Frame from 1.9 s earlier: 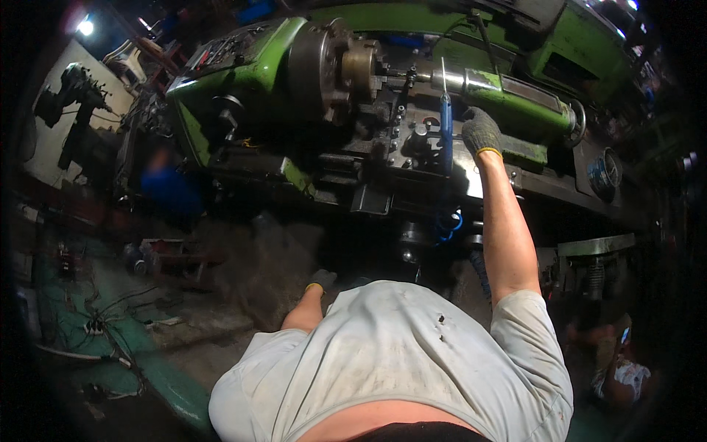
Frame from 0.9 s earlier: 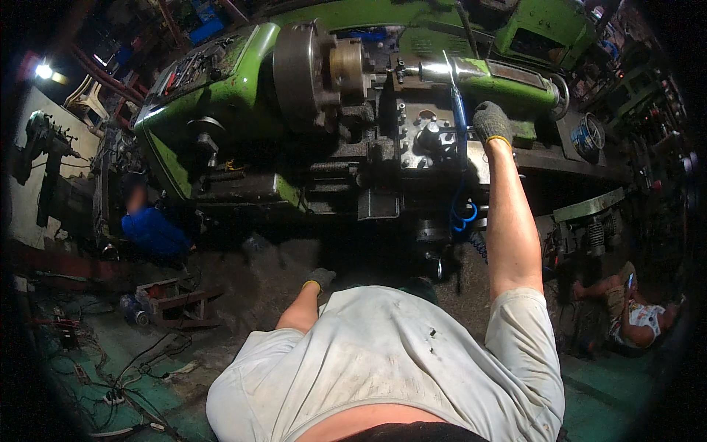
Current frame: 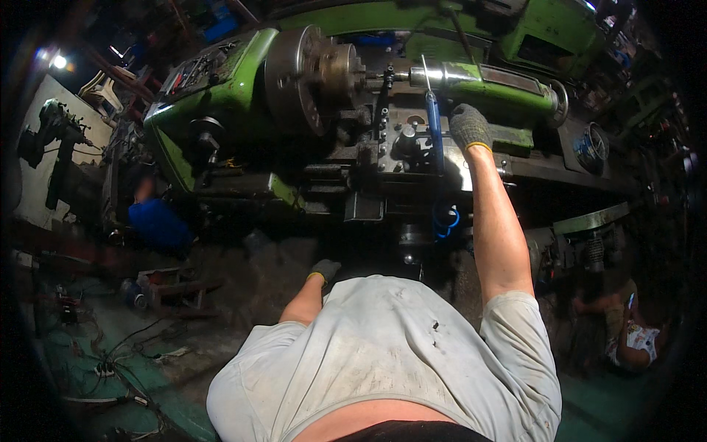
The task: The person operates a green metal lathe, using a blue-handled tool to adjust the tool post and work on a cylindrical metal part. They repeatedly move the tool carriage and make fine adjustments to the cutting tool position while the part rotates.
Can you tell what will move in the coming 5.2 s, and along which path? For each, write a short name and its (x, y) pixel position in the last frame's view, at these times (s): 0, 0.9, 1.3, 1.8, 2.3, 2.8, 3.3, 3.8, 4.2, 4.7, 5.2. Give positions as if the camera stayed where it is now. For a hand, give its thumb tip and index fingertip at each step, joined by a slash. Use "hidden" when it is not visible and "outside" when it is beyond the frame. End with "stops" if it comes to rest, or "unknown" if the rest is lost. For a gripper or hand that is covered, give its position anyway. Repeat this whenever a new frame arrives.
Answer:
bent metal spindle control lever: hidden hidden hidden hidden hidden hidden hidden (295, 202) (295, 211) (300, 218) (306, 218)
left hand: (339, 266)/(337, 266) (336, 283)/(335, 280) (336, 288)/(337, 284) (339, 289)/(339, 286) (346, 284)/(343, 286) (343, 287)/(339, 290) (337, 264)/(333, 263) (292, 202)/(295, 211) (305, 214)/(298, 215) (312, 237)/(304, 235) (326, 239)/(317, 243)
right hand: (456, 115)/(455, 113) (446, 114)/(441, 113) (443, 113)/(438, 111) (444, 114)/(438, 111) (445, 114)/(441, 113) (445, 116)/(442, 115) (457, 122)/(455, 121) (457, 122)/(454, 120) (461, 124)/(455, 119) (466, 124)/(461, 116) (474, 129)/(470, 120)

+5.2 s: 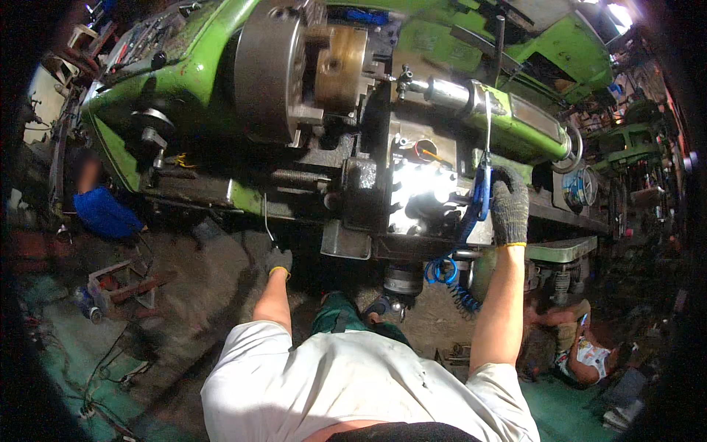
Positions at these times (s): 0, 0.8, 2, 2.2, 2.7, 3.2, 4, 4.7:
left hand: (290, 250)/(279, 251) (290, 268)/(285, 268) (278, 234)/(269, 236) (273, 232)/(268, 235) (273, 238)/(276, 242) (276, 234)/(281, 238) (271, 235)/(275, 241) (275, 235)/(282, 234)
right hand: (498, 181)/(493, 166) (492, 171)/(486, 161) (506, 180)/(501, 175) (505, 180)/(501, 173) (526, 175)/(521, 169) (522, 178)/(521, 167) (505, 177)/(500, 168) (504, 184)/(508, 174)

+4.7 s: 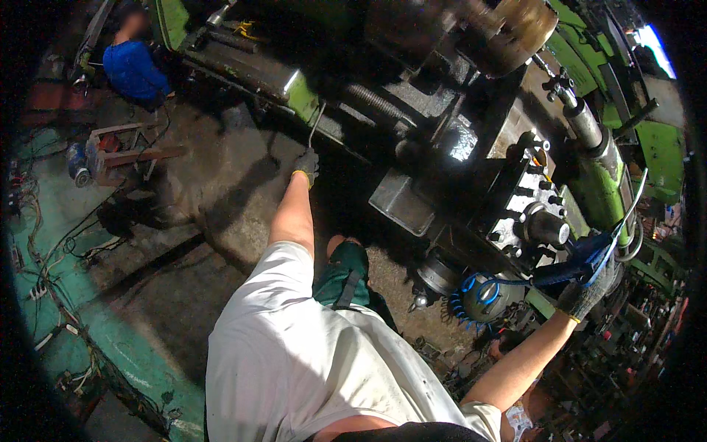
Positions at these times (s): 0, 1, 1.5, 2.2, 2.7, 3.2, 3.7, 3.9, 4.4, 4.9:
bent metal spindle control lever: (315, 126) (311, 126) (308, 141) (321, 119) (316, 115) (312, 110) (311, 133) stops
left hand: (314, 150)/(322, 152) (313, 133)/(314, 143) (309, 47)/(295, 34) (327, 130)/(329, 142) (326, 119)/(334, 136) (334, 132)/(334, 127) unknown
right hand: (585, 248)/(591, 239) (593, 243)/(593, 228) (585, 238)/(586, 221) (577, 251)/(575, 248) (571, 250)/(573, 252) (573, 236)/(574, 237) (582, 226)/(580, 223) (582, 233)/(582, 230) stops

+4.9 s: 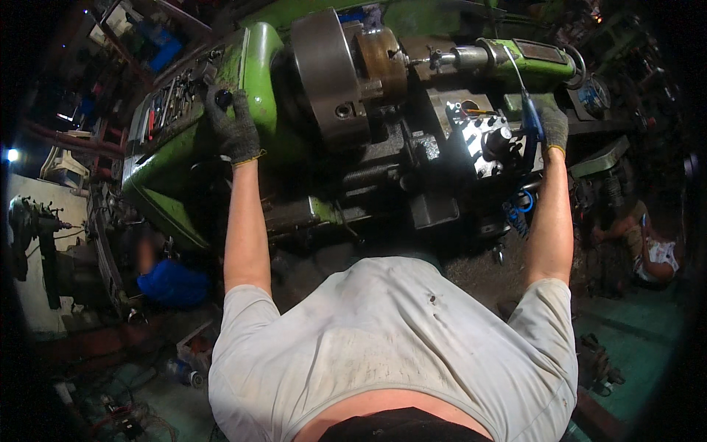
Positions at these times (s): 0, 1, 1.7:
gear lever with black ball knob: (222, 96) (202, 124) (199, 124)
left hand: (243, 93)/(219, 86) (219, 112)/(197, 112) (220, 111)/(198, 112)

